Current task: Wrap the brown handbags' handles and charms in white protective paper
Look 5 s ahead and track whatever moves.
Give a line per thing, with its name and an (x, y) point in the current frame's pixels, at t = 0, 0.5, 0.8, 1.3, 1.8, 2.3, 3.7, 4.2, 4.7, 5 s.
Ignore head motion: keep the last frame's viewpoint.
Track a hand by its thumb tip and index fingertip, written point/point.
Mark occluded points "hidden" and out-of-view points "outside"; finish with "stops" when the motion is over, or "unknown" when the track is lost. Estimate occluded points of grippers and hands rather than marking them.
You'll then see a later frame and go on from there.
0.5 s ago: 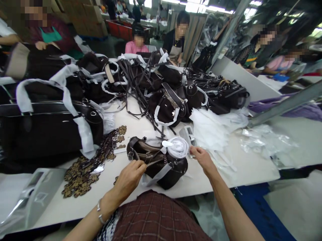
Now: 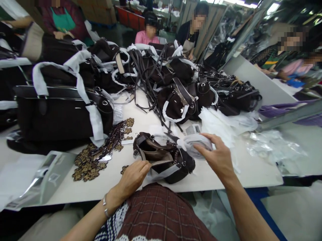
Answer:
small dark brown handbag: (163, 159) (164, 162) (162, 160) (162, 160) (158, 156) (158, 157) (157, 151) (154, 154) stops
coiled strap wrapped in white paper: (196, 144) (195, 156) (153, 176) (158, 166) (160, 156) (158, 151) hidden hidden hidden hidden
gold flower charm with brown tassel: hidden hidden hidden (172, 168) hidden hidden (171, 147) (169, 155) (168, 162) (168, 167)
left hand: (146, 169)/(151, 166) (149, 177)/(153, 179) (146, 183)/(150, 183) (147, 172)/(149, 175) (147, 165)/(150, 164) (148, 166)/(147, 168) (141, 152)/(149, 151) (155, 162)/(158, 160) (167, 159)/(171, 158) (164, 171)/(161, 172)
right hand: (195, 145)/(201, 135) (185, 154)/(193, 139) (156, 189)/(151, 172) (168, 158)/(167, 143) (168, 148)/(163, 139) (162, 148)/(160, 138) (178, 136)/(182, 121) (174, 146)/(171, 133) (177, 169)/(176, 171) (172, 168)/(168, 164)

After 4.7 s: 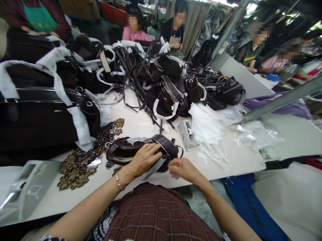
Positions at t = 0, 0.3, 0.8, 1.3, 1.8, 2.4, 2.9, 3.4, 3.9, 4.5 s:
small dark brown handbag: (143, 153) (143, 152) (146, 154) (145, 154) (147, 154) (145, 153) (147, 155) (153, 157) (149, 157) (144, 155)
gold flower charm with brown tassel: (159, 160) (159, 164) (166, 172) (167, 170) (170, 179) (175, 171) (181, 172) (181, 179) (184, 189) (177, 180)
left hand: (157, 157)/(162, 155) (155, 169)/(152, 171) (162, 173)/(160, 171) (163, 174)/(162, 173) (137, 130)/(139, 127) (164, 175)/(166, 171) (135, 181)/(128, 176) (165, 130)/(161, 133) (147, 119)/(145, 129) (165, 176)/(161, 167)
right hand: (168, 166)/(168, 167) (162, 165)/(159, 161) (168, 173)/(160, 166) (168, 174)/(161, 166) (164, 174)/(163, 165) (170, 171)/(167, 165) (175, 171)/(173, 170) (176, 172)/(172, 172) (177, 174)/(172, 174) (176, 175)/(173, 171)

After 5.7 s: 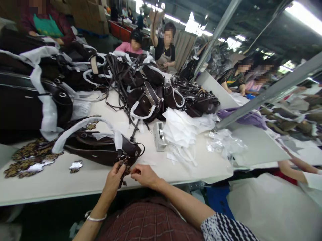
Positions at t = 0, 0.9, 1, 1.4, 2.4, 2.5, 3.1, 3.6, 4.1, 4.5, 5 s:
gold flower charm with brown tassel: (124, 173) hidden hidden hidden (112, 178) (115, 178) (115, 181) (120, 181) (118, 184) (122, 178) (121, 183)
white protective paper sheet: hidden (180, 120) (186, 115) (194, 128) (130, 183) (127, 187) (118, 171) (120, 176) (118, 184) (124, 172) (120, 171)
right hand: (134, 174)/(133, 174) (185, 120)/(184, 120) (197, 108)/(195, 109) (208, 120)/(204, 117) (137, 179)/(131, 173) (129, 179)/(127, 172) (117, 168)/(120, 165) (118, 170)/(121, 166) (115, 171)/(117, 168) (119, 167)/(122, 168) (115, 169)/(120, 168)

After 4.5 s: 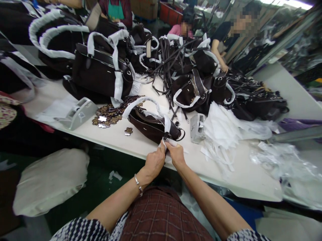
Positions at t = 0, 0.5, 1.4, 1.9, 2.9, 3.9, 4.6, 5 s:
gold flower charm with brown tassel: (166, 151) (167, 155) (164, 162) (167, 161) hidden (157, 171) (159, 170) hidden
white protective paper sheet: (168, 147) (167, 145) (163, 155) (167, 156) (164, 159) (157, 163) stops
left hand: (159, 153)/(163, 143) (161, 154)/(164, 144) (160, 145)/(163, 150) (166, 146)/(167, 146) (166, 149)/(163, 151) (164, 147)/(162, 146) (162, 148)/(161, 144) (162, 149)/(161, 144)
right hand: (165, 142)/(165, 143) (166, 141)/(167, 143) (167, 141)/(168, 140) (168, 146)/(167, 144) (165, 140)/(170, 143) (163, 145)/(162, 146) (161, 144)/(157, 142) (160, 143)/(161, 140)

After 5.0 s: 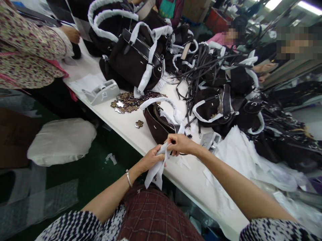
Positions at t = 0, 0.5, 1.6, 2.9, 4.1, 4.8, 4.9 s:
white protective paper sheet: (158, 166) (162, 163) (162, 161) (158, 160) (160, 157) stops
left hand: (167, 156)/(168, 150) (170, 156)/(168, 152) (169, 152)/(166, 151) (166, 149)/(166, 151) stops
right hand: (167, 149)/(170, 146) (168, 147)/(167, 141) (217, 155)/(213, 158) (166, 148)/(169, 146) (176, 147)/(174, 142) (172, 150)/(170, 152) (173, 151)/(169, 152)

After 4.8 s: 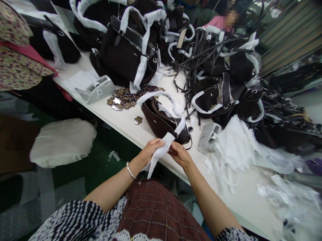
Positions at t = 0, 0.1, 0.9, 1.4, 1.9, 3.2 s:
left hand: (167, 143)/(166, 144) (167, 143)/(165, 144) (157, 156)/(158, 155) (154, 157)/(157, 159) (153, 157)/(150, 161) (155, 158)/(156, 155)
right hand: (172, 144)/(171, 146) (173, 145)/(170, 146) (168, 142)/(163, 143) (166, 140)/(162, 141) (163, 138)/(162, 138) (166, 143)/(158, 143)

